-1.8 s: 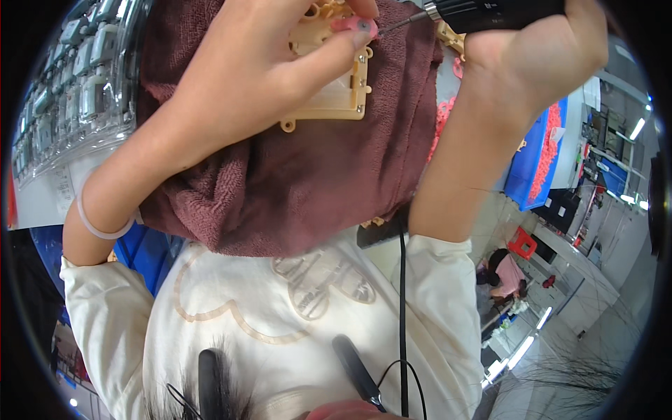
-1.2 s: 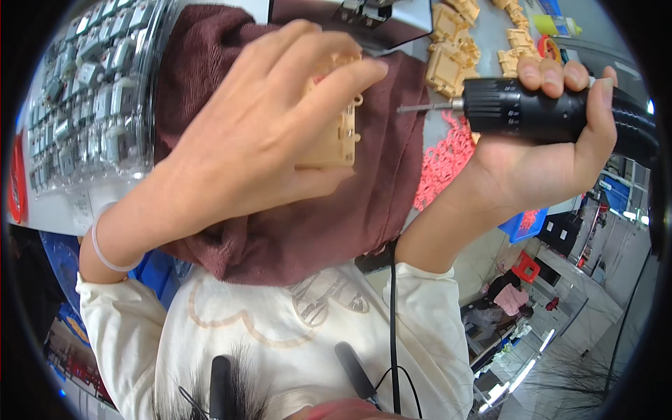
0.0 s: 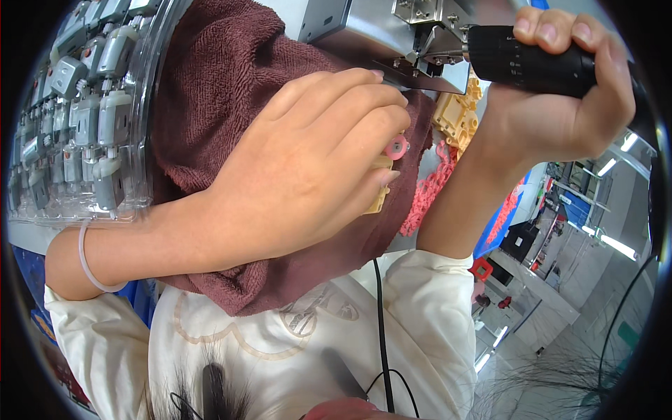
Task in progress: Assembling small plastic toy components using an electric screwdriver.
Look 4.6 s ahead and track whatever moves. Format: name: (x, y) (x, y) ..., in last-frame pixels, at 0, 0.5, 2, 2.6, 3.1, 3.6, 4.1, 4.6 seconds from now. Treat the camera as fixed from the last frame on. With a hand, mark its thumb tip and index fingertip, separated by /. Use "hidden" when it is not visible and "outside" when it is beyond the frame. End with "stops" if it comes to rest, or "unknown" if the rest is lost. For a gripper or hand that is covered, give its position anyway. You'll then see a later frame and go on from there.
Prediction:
black electric screwdriver: (551, 63) (557, 71) (533, 180) (535, 153) (555, 96) (555, 76) (548, 93) (539, 149)
beige plastic housing with pink clip: (379, 173) (378, 169) (384, 175) (384, 173) (392, 168) stops
left hand: (366, 173)/(402, 122) (362, 190)/(420, 90) (379, 166)/(411, 89) (377, 171)/(411, 83) (367, 146)/(392, 75) (384, 122)/(404, 63) (370, 129)/(395, 67) (371, 157)/(412, 84)
right hand: (614, 68)/(596, 50) (606, 51)/(589, 43) (621, 251)/(603, 220) (619, 214)/(605, 181) (619, 141)/(608, 123) (617, 140)/(606, 126) (615, 157)/(598, 139) (606, 224)/(585, 186)

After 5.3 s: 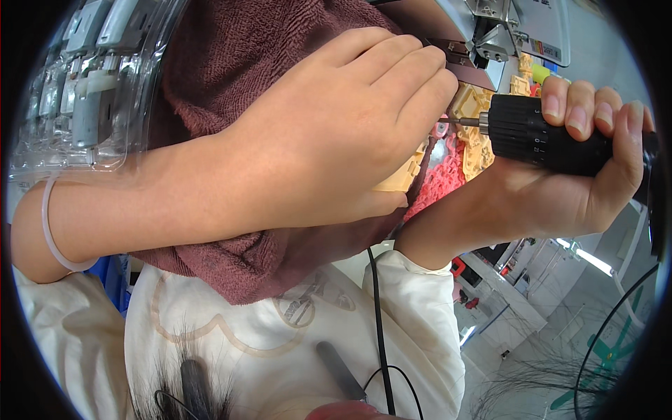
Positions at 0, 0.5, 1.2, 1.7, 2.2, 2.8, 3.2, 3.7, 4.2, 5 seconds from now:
black electric screwdriver: (562, 139) (562, 131) (565, 151) (566, 166) (560, 104) (555, 85) (556, 74) (568, 109) (568, 148) (559, 205)
beige plastic housing with pink clip: (408, 168) (406, 168) (433, 167) (432, 171) (441, 158) (437, 156) (436, 155) (433, 158) (437, 149) (430, 143)
left hand: (382, 165)/(454, 87) (370, 172)/(444, 92) (429, 175)/(476, 104) (446, 167)/(475, 91) (447, 146)/(463, 83) (446, 140)/(460, 74) (443, 139)/(458, 70) (450, 151)/(467, 76) (447, 156)/(473, 73) (409, 126)/(493, 83)
right hand: (633, 130)/(628, 117) (623, 150)/(612, 137) unknown

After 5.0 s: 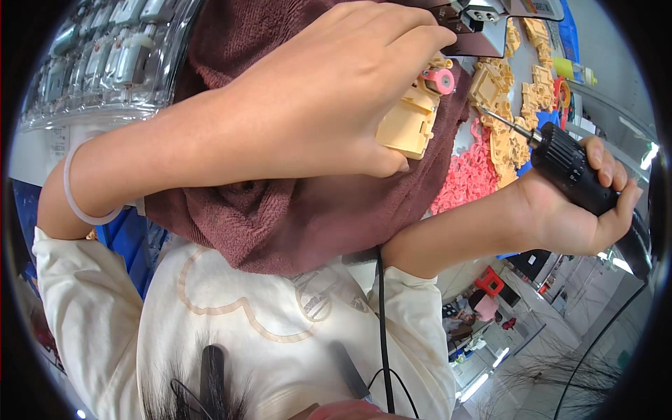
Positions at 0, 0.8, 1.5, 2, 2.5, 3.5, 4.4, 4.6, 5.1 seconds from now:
black electric screwdriver: (583, 178) (577, 171) (522, 274) (446, 345) (466, 314) (528, 165) (527, 181) (529, 187) (481, 96)
beige plastic housing with pink clip: (414, 110) (111, 299) hidden hidden hidden hidden hidden hidden hidden
maroon towel: (310, 194) (310, 194) (293, 129) (313, 98) (308, 88) (303, 122) stops
left hand: (396, 101)/(458, 31) (153, 384)/(87, 184) (225, 236)/(226, 222) (277, 210)/(269, 198) (285, 203)/(272, 189) (93, 207)/(88, 187) unknown
right hand: (634, 191)/(623, 190) (609, 159)/(615, 151) (565, 260)/(603, 170) (464, 288)/(439, 257) (478, 272)/(544, 178) (523, 138)/(530, 123) (523, 172)/(531, 151) (519, 178)/(527, 159) (443, 104)/(486, 79)

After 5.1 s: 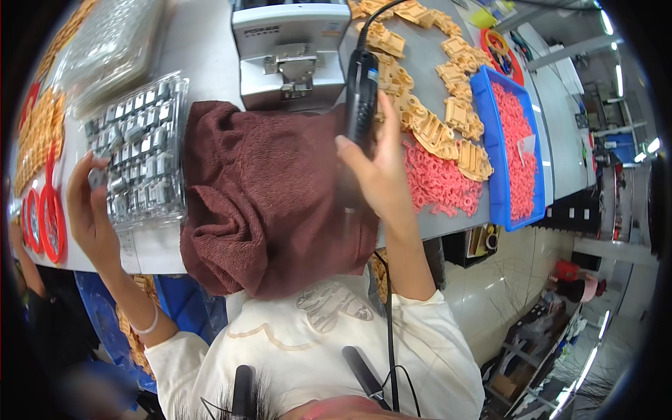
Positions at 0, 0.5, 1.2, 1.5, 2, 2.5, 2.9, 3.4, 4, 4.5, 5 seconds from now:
black electric screwdriver: (358, 118) (351, 142) stops
beige plastic housing: (394, 97) (394, 97) (317, 167) (286, 161) stops
small silver motor: (98, 176) (112, 237) (224, 228) (247, 207) (259, 217) (228, 243) (254, 204) (286, 125) hidden hidden hidden
left hand: (98, 185)/(90, 160) (108, 252)/(107, 211) (203, 232)/(200, 206) (236, 222)/(239, 197) (241, 203)/(262, 193) (212, 247)/(232, 208) (236, 201)/(266, 183) (302, 137)/(295, 120) (295, 144)/(296, 136) (295, 157)/(294, 147) (295, 151)/(294, 148)
right hand: (338, 141)/(375, 97) (391, 123)/(415, 96) (338, 157)/(337, 115) (322, 159)/(312, 118) (385, 156)/(382, 149) (407, 170)/(409, 158) (439, 181)/(441, 172) (436, 184)/(436, 175) (431, 170)/(431, 162) (394, 139)/(396, 129) (399, 143)/(404, 139)

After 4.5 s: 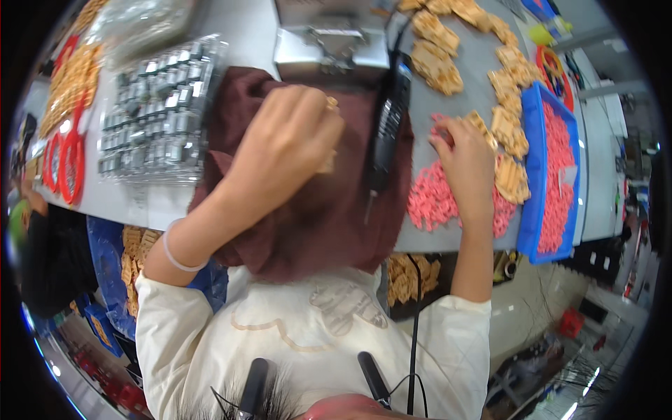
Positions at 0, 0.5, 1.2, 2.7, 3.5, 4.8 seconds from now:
black electric screwdriver: (390, 121) (390, 121) (390, 121) (390, 121) (390, 121) (406, 130)
beige plastic housing: (328, 157) (328, 157) (328, 157) (321, 132) (319, 144) (321, 144)
small pink plastic clip: (437, 132) (441, 139) (430, 146) (386, 102) (334, 113) (345, 115)
left hand: (324, 135)/(324, 123) (326, 129)/(324, 125) (323, 123)/(322, 120) (330, 170)/(336, 83) (338, 176)/(335, 82) (342, 115)/(344, 100)
right hand: (436, 139)/(440, 128) (441, 143)/(447, 140) (426, 148)/(434, 144) (385, 107)/(389, 93) (330, 123)/(347, 107) (383, 145)/(426, 121)

